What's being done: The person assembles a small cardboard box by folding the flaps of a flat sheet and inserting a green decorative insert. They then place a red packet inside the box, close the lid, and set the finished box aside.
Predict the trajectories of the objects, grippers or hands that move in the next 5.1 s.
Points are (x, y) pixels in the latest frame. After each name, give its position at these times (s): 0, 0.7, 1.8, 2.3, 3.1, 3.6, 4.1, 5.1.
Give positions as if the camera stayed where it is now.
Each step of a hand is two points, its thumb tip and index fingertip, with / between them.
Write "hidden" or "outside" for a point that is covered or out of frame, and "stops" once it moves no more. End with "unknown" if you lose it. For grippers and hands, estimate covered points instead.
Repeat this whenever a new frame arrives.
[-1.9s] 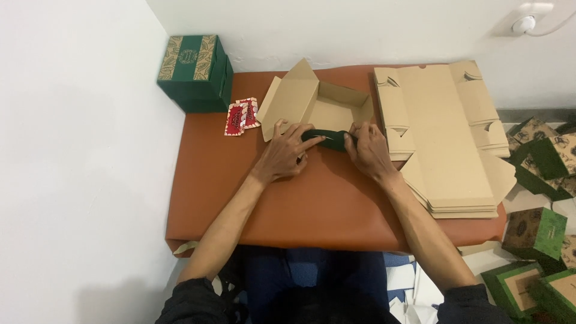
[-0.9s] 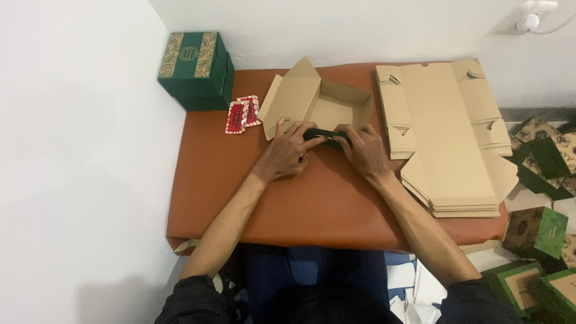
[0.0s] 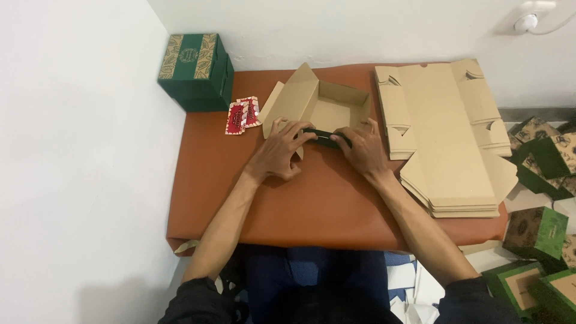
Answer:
green cardboard box with patterned lid: (329, 114) (325, 116) (320, 117) (326, 124) (320, 130) (319, 131) (320, 134) (321, 135)
left hand: (293, 164)/(318, 137) (315, 141)/(316, 137) (317, 143)/(320, 132) (315, 142)/(319, 142) (279, 129)/(294, 131) (266, 134)/(284, 95) (272, 130)/(292, 102) (283, 119)/(286, 109)
right hand: (334, 137)/(337, 134) (329, 143)/(337, 132) (325, 145)/(329, 139) (344, 132)/(342, 120) (353, 123)/(348, 133) (361, 122)/(354, 100) (357, 115)/(357, 94) (357, 117)/(360, 107)

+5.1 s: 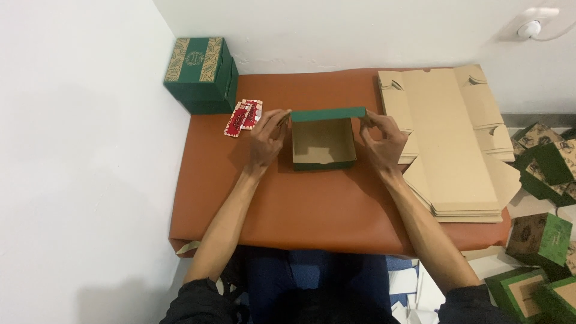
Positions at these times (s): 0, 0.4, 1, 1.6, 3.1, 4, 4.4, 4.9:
red packet with patterned border: (237, 120) (237, 120) (237, 120) (237, 120) (237, 120) (253, 113) (296, 142) (332, 141)
left hand: (287, 122)/(290, 112) (291, 129)/(297, 109) (296, 139)/(302, 118) (297, 140)/(302, 117) (273, 131)/(274, 103) (255, 125)/(254, 122) (281, 149)/(284, 145) (311, 143)/(320, 140)
right hand: (361, 120)/(364, 111) (359, 128)/(362, 108) (351, 135)/(352, 120) (352, 132)/(353, 118) (356, 130)/(355, 116) (350, 130)/(353, 112) (360, 125)/(367, 126) (344, 139)/(346, 131)

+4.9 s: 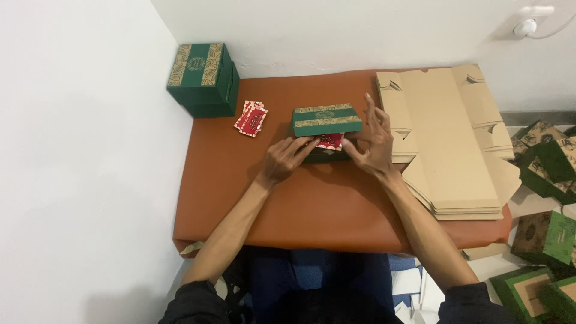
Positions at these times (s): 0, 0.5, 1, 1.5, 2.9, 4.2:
left hand: (309, 144)/(318, 141) (303, 153)/(296, 154) (289, 134)/(295, 115) (293, 143)/(298, 122) (306, 145)/(300, 124) (289, 140)/(305, 129)
right hand: (342, 139)/(344, 131) (344, 134)/(349, 131) (354, 128)/(363, 107) (349, 134)/(349, 122) (338, 139)/(337, 132) (343, 134)/(340, 129)

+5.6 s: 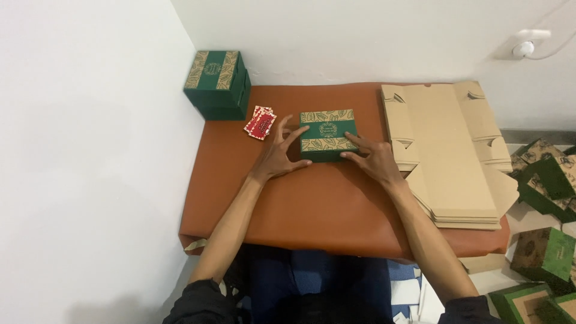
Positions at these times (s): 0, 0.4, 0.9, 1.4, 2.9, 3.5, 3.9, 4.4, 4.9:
green cardboard box with patterned lid: (328, 134) (325, 130) (240, 82) (201, 55) stops
flat die-cut cardboard sheet: (446, 149) (446, 149) (446, 149) (446, 149) (447, 152) (448, 131) (342, 120) (330, 131) (329, 130)
left hand: (313, 164)/(308, 126) (311, 166)/(308, 121) (254, 119)/(229, 92) (241, 99)/(202, 73) (402, 148)/(393, 145) (385, 129)/(380, 128) (295, 127)/(290, 122) (290, 142)/(283, 129) (311, 170)/(312, 149)
right hand: (342, 153)/(343, 133) (345, 145)/(343, 126) (272, 79)/(264, 69) (243, 87)/(226, 52) (500, 145)/(512, 142) (519, 126)/(525, 124) (387, 137)/(394, 127) (370, 139)/(376, 129) (356, 146)/(362, 133)

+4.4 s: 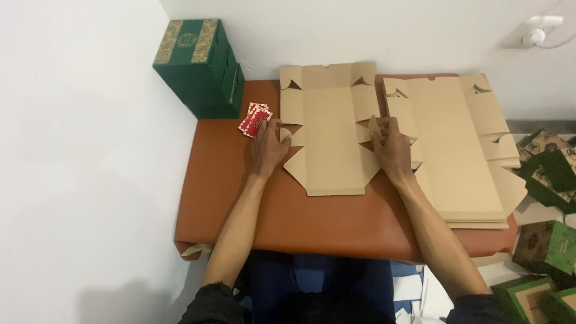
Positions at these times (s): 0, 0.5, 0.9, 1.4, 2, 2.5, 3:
left hand: (288, 139)/(281, 125) (311, 168)/(312, 146) (313, 170)/(314, 146) (296, 133)/(295, 134) (322, 166)/(323, 163) (295, 166)/(285, 163) (314, 208)/(308, 182)
right hand: (372, 134)/(379, 125) (358, 143)/(365, 129) (343, 153)/(342, 151) (339, 169)/(336, 167) (336, 172)/(336, 169) (355, 165)/(366, 169) (339, 203)/(344, 179)

